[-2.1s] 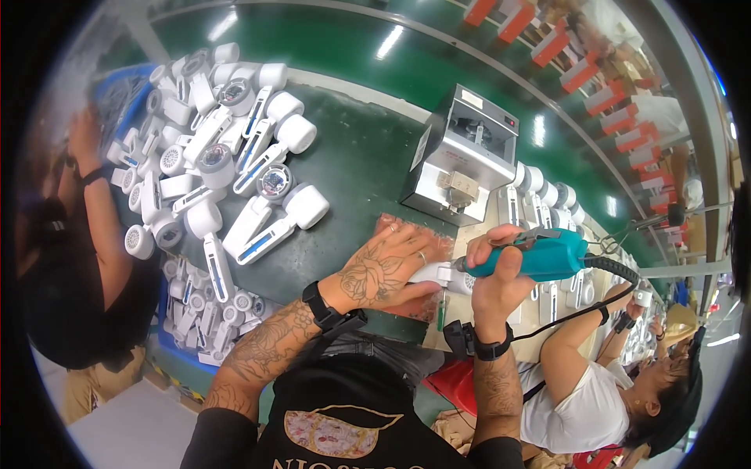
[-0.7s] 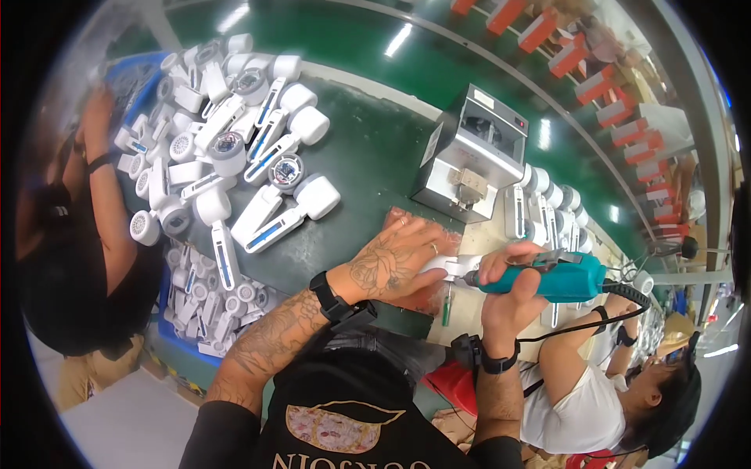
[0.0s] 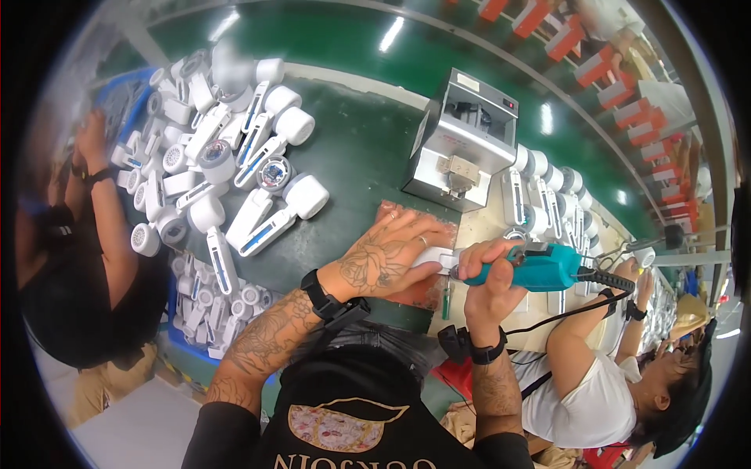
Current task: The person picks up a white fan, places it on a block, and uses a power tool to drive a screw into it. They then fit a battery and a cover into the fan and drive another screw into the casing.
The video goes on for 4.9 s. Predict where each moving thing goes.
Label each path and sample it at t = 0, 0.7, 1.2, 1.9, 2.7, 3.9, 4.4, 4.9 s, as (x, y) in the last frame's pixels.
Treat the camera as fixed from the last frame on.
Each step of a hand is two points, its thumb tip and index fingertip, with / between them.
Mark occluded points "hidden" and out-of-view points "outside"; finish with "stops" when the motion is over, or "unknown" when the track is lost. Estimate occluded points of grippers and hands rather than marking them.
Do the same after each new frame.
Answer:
teal electric screwdriver: (528, 269) (524, 361) (530, 382) (540, 364) (530, 354) (547, 245) (527, 243) (548, 208)
white handheld fan: (439, 260) (185, 119) hidden hidden hidden hidden hidden hidden
white handheld fan: hidden (524, 274) (524, 274) (505, 254) (449, 274) (455, 265) stops
left hand: (436, 270)/(447, 244) (186, 140)/(181, 130) (497, 281)/(503, 261) (495, 274)/(504, 250) (439, 280)/(442, 259) (447, 276)/(452, 240) stops
right hand: (507, 265)/(494, 255) (536, 359)/(505, 317) (493, 394)/(485, 342) (503, 366)/(504, 325) (515, 365)/(497, 319) (538, 240)/(516, 209) (519, 236)/(502, 229) (534, 194)/(514, 177)

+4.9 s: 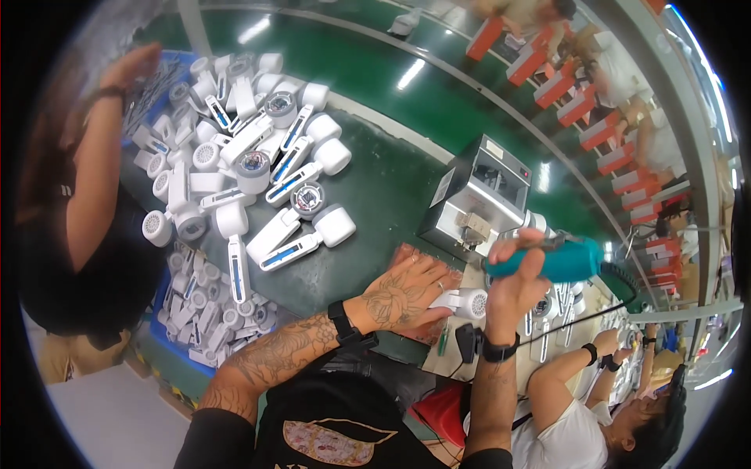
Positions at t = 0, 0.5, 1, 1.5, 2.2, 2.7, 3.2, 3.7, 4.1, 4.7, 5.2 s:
teal electric screwdriver: (549, 261) (540, 254) (544, 324) (535, 292) stops
small green-handled screwdriver: (444, 339) (444, 339) (444, 339) (444, 339) (457, 345) (426, 330) (426, 331) (421, 331) (414, 328) hidden hidden
white handheld fan: (454, 303) (454, 304) (459, 300) (451, 274) (410, 253) (396, 250) stops
left hand: (446, 311)/(454, 277) (438, 307)/(450, 280) (443, 311)/(457, 278) (435, 298)/(434, 266) (391, 271)/(393, 257) (388, 271)/(379, 250) (392, 280)/(381, 255) (391, 282)/(380, 255) (392, 281)/(380, 252) (390, 281)/(380, 253) (385, 278)/(377, 250)
right hand: (537, 249)/(520, 232) (525, 241)/(509, 235) (530, 324)/(514, 296) (487, 352)/(523, 341) (451, 361)/(460, 346) (428, 346)/(432, 328) (428, 336)/(428, 323) (428, 338)/(428, 326) (413, 339)/(418, 324) stops

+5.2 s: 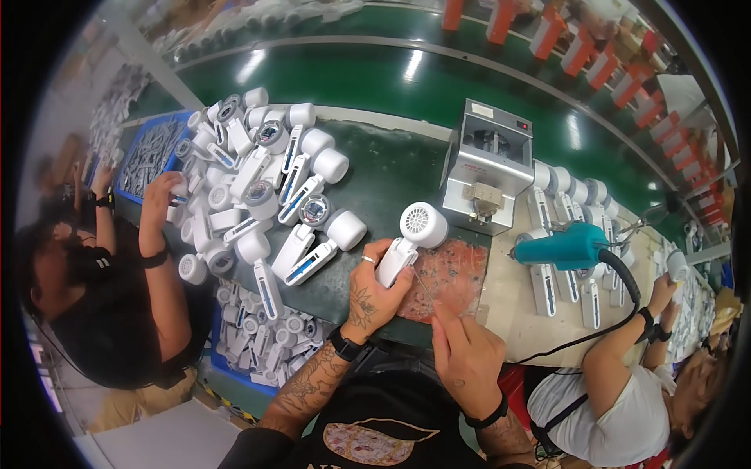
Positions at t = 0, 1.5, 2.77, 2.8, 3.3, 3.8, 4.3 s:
teal electric screwdriver: (562, 247) (562, 247) (578, 319) (579, 324) (553, 296) (537, 280) (554, 299)
small green-handled screwdriver: hidden (430, 305) (490, 323) stops
white handheld fan: (408, 243) (412, 244) (479, 276) (483, 279) (488, 283) (485, 284) (490, 293)
left hand: (406, 269)/(392, 244) (413, 272)/(396, 246) (454, 288)/(469, 257) (458, 290)/(476, 260) (473, 290)/(481, 270) (474, 289)/(484, 266) (470, 302)/(480, 281)
right hand: (441, 325)/(442, 309) (437, 326)/(438, 306) (569, 315)/(563, 280) (573, 321)/(565, 285) (551, 300)/(536, 263) (530, 281)/(520, 268) (554, 282)/(537, 276)

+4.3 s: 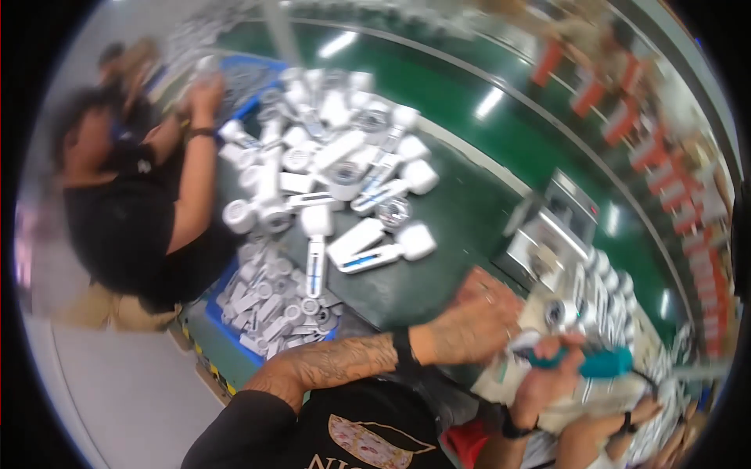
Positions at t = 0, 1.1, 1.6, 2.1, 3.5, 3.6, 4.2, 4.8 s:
teal electric screwdriver: (581, 360) (550, 439) (560, 403) (594, 363) (584, 315) (583, 315) (601, 261) (586, 335)
white handheld fan: (561, 320) (555, 330) (517, 333) (515, 330) (511, 326) stops
left hand: (496, 343)/(511, 328) (554, 358)/(561, 338) (499, 336)/(527, 313) (502, 336)/(512, 316) (501, 333)/(517, 304) (502, 333)/(517, 303) (501, 335)/(514, 306) (502, 326)/(519, 303)
right hand: (576, 348)/(562, 338) (538, 445)/(537, 409) (547, 412)/(547, 372) (595, 368)/(574, 335) (571, 308)/(559, 295) (570, 307)/(558, 296) (589, 249)/(581, 245) (578, 331)/(567, 308)

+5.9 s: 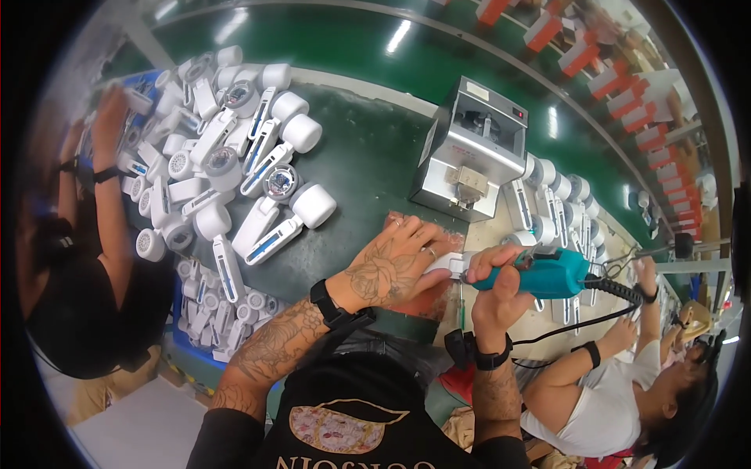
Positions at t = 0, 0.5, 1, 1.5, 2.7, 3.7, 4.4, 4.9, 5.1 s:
teal electric screwdriver: (532, 274) (564, 332) (541, 365) (535, 388) (558, 315) (551, 231) (534, 249) (539, 170) (530, 175)
white handheld fan: (451, 265) (453, 297) hidden hidden hidden hidden hidden hidden hidden
white handheld fan: hidden (523, 275) (523, 275) (524, 266) (456, 288) (456, 276) (452, 276) (443, 274) (445, 276)
left hand: (442, 274)/(453, 243) (432, 304)/(438, 288) (205, 126)/(190, 102) (524, 296)/(525, 272) (446, 295)/(454, 274) (447, 286)/(454, 251) (447, 286)/(452, 245) (444, 283)/(451, 248) (444, 286)/(452, 252)
right hand: (511, 271)/(497, 257) (574, 338)/(551, 297) (540, 374)/(519, 330) (519, 404)/(504, 359) (553, 328)/(528, 266) (536, 218)/(515, 200) (511, 241)/(498, 238) (516, 153)/(505, 148) (507, 162)/(497, 160)

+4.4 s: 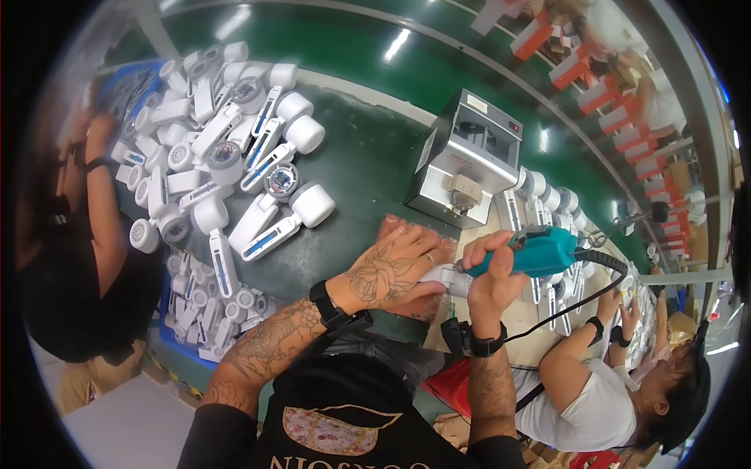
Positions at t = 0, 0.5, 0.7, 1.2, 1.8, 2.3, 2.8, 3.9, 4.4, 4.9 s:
teal electric screwdriver: (526, 254) (534, 182) (525, 186) (537, 292) (518, 280) (532, 362) (524, 379) (539, 328) (534, 290) (535, 289)
white handheld fan: (447, 279) (438, 277) (440, 279) (449, 276) (438, 271) (244, 136) hidden hidden hidden hidden
white handheld fan: hidden hidden hidden hidden hidden (514, 283) (514, 283) (457, 282) (448, 288) (449, 287)
left hand: (441, 289)/(447, 251) (438, 286)/(446, 253) (438, 289)/(447, 257) (437, 281)/(445, 256) (435, 278)/(447, 251) (246, 154)/(240, 135) (474, 285)/(478, 260) (441, 290)/(451, 268) (443, 293)/(443, 270) (440, 294)/(442, 267)
right hand: (506, 246)/(492, 244) (514, 165)/(503, 160) (504, 173)/(494, 171) (525, 296)/(507, 259) (497, 274)/(489, 265) (548, 375)/(518, 333) (503, 396)/(492, 351) (524, 338)/(505, 290) (524, 295)/(504, 250) (522, 292)/(504, 248)

